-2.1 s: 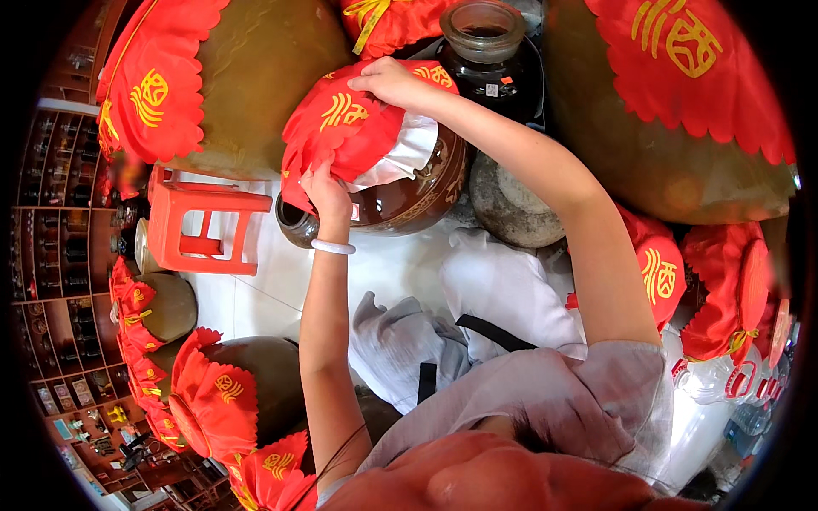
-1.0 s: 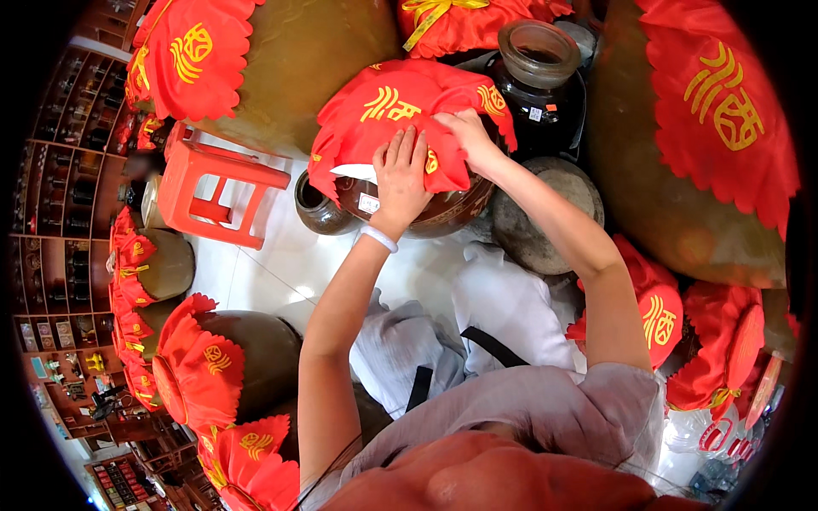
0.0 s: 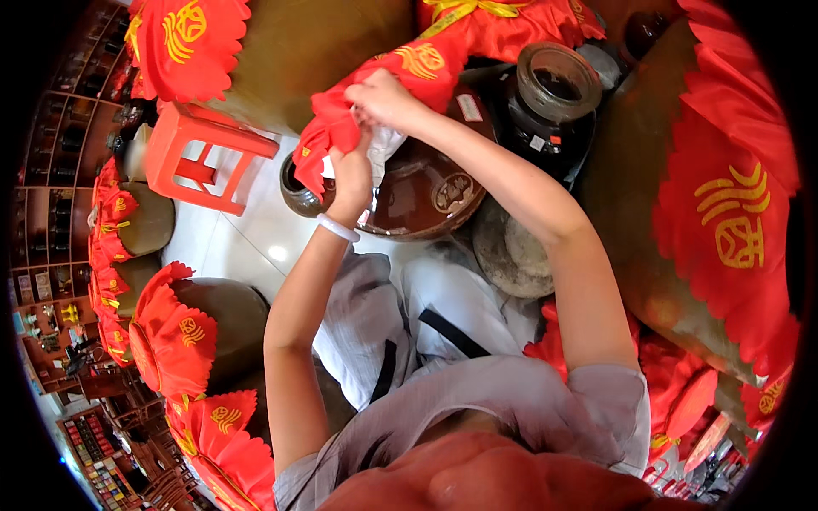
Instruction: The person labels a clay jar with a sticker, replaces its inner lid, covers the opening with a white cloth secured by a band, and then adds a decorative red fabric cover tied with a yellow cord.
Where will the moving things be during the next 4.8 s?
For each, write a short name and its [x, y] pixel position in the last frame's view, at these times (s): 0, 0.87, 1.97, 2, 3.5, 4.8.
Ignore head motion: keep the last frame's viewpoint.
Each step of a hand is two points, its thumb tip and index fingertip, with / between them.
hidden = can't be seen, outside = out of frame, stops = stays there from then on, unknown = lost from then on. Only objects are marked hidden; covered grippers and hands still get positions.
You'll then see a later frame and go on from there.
red fabric cover with yellow characters: [371, 89] [286, 75] [253, 107] [253, 105] [178, 186] [234, 133]
round white cloth: [377, 147] [304, 124] [295, 129] [295, 128] [268, 164] [274, 153]
brown ceramic jar lid: [428, 143] [405, 121] [433, 87] [435, 86] hidden [401, 120]
left hand: [365, 124]/[366, 116] [281, 131]/[295, 114] [264, 162]/[279, 145] [264, 163]/[279, 145] [249, 239]/[251, 226] [250, 183]/[261, 163]
right hand: [347, 92]/[355, 110] [397, 135]/[400, 110] [404, 81]/[408, 69] [406, 81]/[409, 69] [467, 115]/[473, 106] [388, 127]/[386, 103]

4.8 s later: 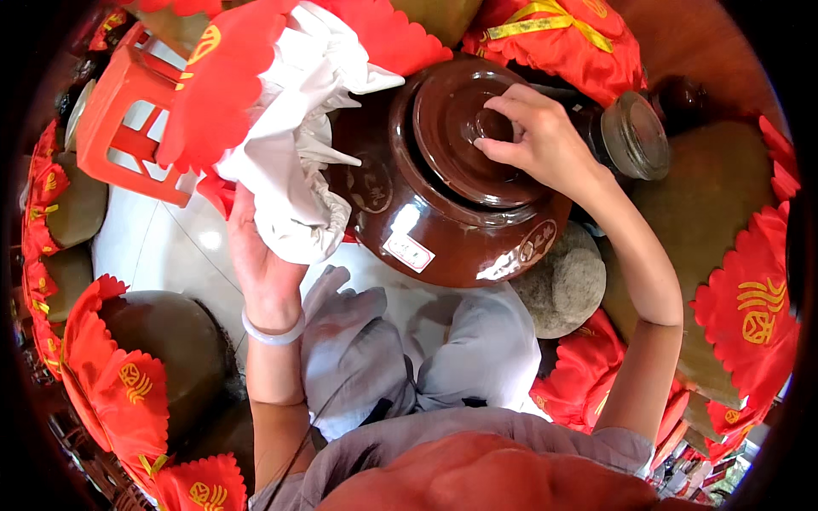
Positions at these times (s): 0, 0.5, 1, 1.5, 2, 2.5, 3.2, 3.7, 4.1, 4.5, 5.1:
red fabric cover with yellow characters: [230, 83] [209, 92] [223, 80] [284, 172] [346, 200] [360, 196] [329, 217] [68, 326] [70, 343] [79, 363] [85, 362]
round white cloth: [297, 134] [276, 147] [265, 162] [347, 118] [440, 140] [510, 140] [484, 205] [471, 132] [474, 127] [482, 142] [478, 148]
brown ceramic jar lid: [483, 132] [479, 132] [482, 115] stops
yellow rubber band: hidden hidden hidden hidden hidden hidden hidden [467, 109] [461, 112] [470, 127] [474, 132]
left hand: [241, 180]/[266, 147] [223, 193]/[247, 156] [200, 203]/[232, 159] [263, 145]/[319, 114] [232, 160]/[288, 126] [126, 140]/[169, 98] [295, 215]/[301, 182] unknown
right hand: [489, 142]/[493, 108] [482, 152]/[485, 117] [451, 245]/[442, 193] [404, 171]/[379, 102] [472, 164]/[441, 132] [545, 135]/[508, 126] [554, 151]/[515, 144] [536, 160]/[510, 141] [560, 130]/[518, 122] [569, 131]/[515, 133] [569, 131]/[513, 137]

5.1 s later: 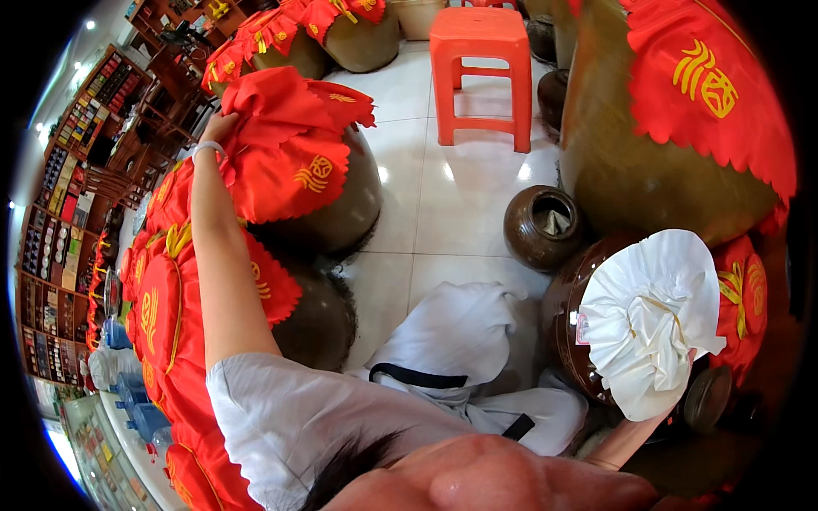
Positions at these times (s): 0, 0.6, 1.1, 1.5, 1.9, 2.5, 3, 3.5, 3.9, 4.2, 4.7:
red fabric cover with yellow characters: [281, 109] [310, 116] stops
round white cloth: [652, 319] [597, 272] [569, 305] [623, 270] [649, 302] [650, 314] [635, 317] [644, 325] [644, 326] [649, 329] [655, 335]
yellow rubber band: [658, 310] [596, 252] [566, 291] [532, 279] [508, 223] [573, 262] [557, 243] [601, 329] [602, 307] [626, 258] [662, 282]
left hand: [248, 112]/[246, 114] [570, 235]/[591, 227] [552, 291]/[561, 283] [515, 258]/[518, 261] [521, 203]/[525, 205] [600, 243]/[589, 249] [590, 234]/[582, 237] [633, 308]/[649, 296] [634, 289]/[647, 277] [639, 260]/[642, 259] [644, 268]/[644, 275]
right hand: [692, 353]/[669, 332] [649, 279]/[631, 264] [598, 307]/[594, 295] [626, 279]/[611, 276] [688, 314]/[679, 303] [688, 359]/[693, 349] [679, 371]/[688, 369] [669, 303]/[687, 290] [664, 305]/[687, 293] [642, 317]/[668, 301] [685, 307]/[683, 304]

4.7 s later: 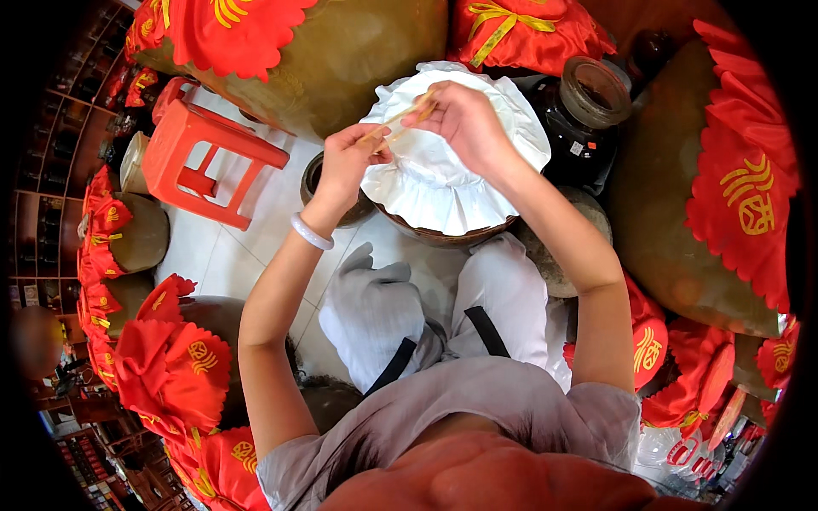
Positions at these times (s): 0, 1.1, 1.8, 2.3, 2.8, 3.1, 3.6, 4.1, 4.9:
round white cloth: [447, 153] [447, 153] [455, 144] [448, 164] [448, 150] [457, 136] stops
yellow rubber band: [396, 119] [447, 101] [447, 122] [458, 177] [459, 122] [470, 106] [480, 111] [450, 113] [452, 131]
left hand: [378, 131]/[389, 133] [386, 104]/[396, 103] [386, 122]/[394, 112] [402, 193]/[406, 179] [417, 133]/[397, 114] [446, 114]/[437, 97] [444, 95]/[444, 88] [370, 122]/[380, 111] [379, 137]/[390, 121]
right hand: [431, 102]/[425, 104] [516, 110]/[508, 68] [511, 118]/[491, 95] [516, 179]/[516, 134] [513, 120]/[521, 85] [508, 112]/[496, 93] [545, 130]/[533, 126] [530, 126]/[511, 85] [534, 130]/[503, 102]

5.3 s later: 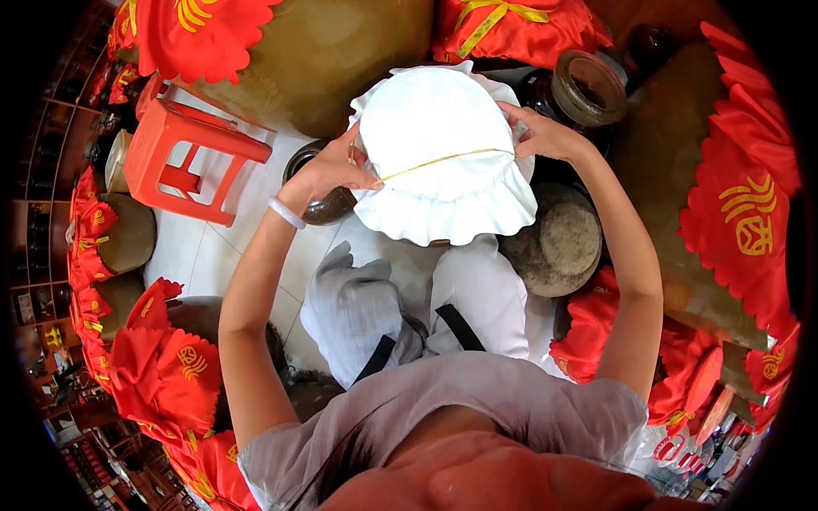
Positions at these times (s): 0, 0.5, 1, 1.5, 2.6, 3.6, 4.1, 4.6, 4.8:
yellow rubber band: [445, 157] [447, 169] [448, 180] [444, 209] hidden hidden hidden hidden hidden
left hand: [375, 187]/[375, 127] [393, 197]/[375, 127] [395, 207]/[362, 127] [384, 214]/[361, 139] [357, 140]/[357, 148] [367, 101]/[364, 107] [343, 109]/[340, 129] [337, 135]/[336, 148] [347, 162]/[348, 185]
right hand: [517, 156]/[493, 106] [517, 174]/[505, 134] [519, 188]/[513, 135] [514, 194]/[511, 145] [460, 63]/[470, 61] [417, 62]/[428, 62] [453, 41]/[467, 52] [502, 83]/[511, 93] [531, 97]/[531, 121]

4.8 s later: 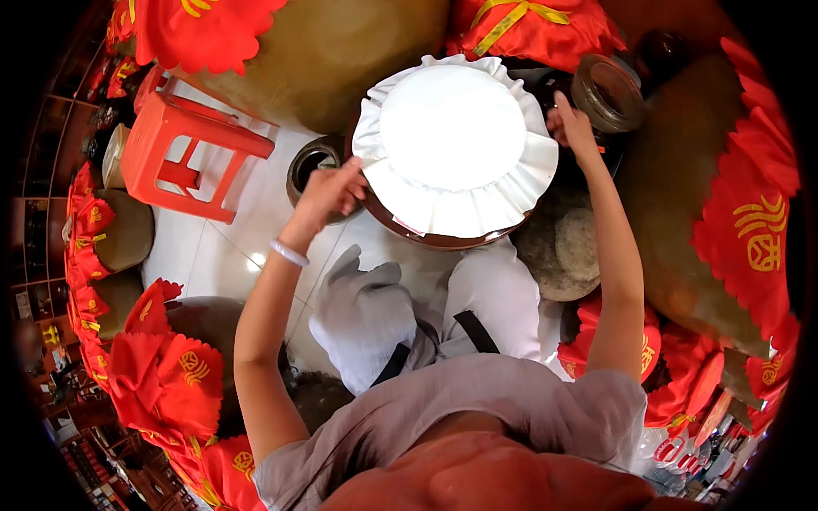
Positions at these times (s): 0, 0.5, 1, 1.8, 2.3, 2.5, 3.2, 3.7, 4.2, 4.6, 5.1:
red fabric cover with yellow characters: [143, 365] [143, 365] [143, 365] [143, 365] [143, 374] [142, 357] [172, 270] [262, 177] outside [453, 95] [520, 49]
yellow ribbon cord: hidden hidden hidden hidden hidden hidden hidden hidden hidden [309, 107] [291, 123]
left hand: [362, 160]/[362, 184] [373, 182]/[372, 200] [361, 166]/[360, 190] [261, 234]/[249, 229] [142, 428]/[145, 433] [140, 414]/[143, 415] [114, 268]/[121, 250] [124, 191]/[127, 169] [116, 36]/[122, 1] [273, 163]/[285, 140] [239, 76]/[247, 39]
right hand: [553, 99]/[550, 124] [551, 144]/[549, 160] [526, 202]/[532, 218] [515, 235]/[511, 233] [427, 248]/[420, 239] [418, 253]/[411, 243] [233, 252]/[182, 201] [237, 63]/[230, 62] unknown

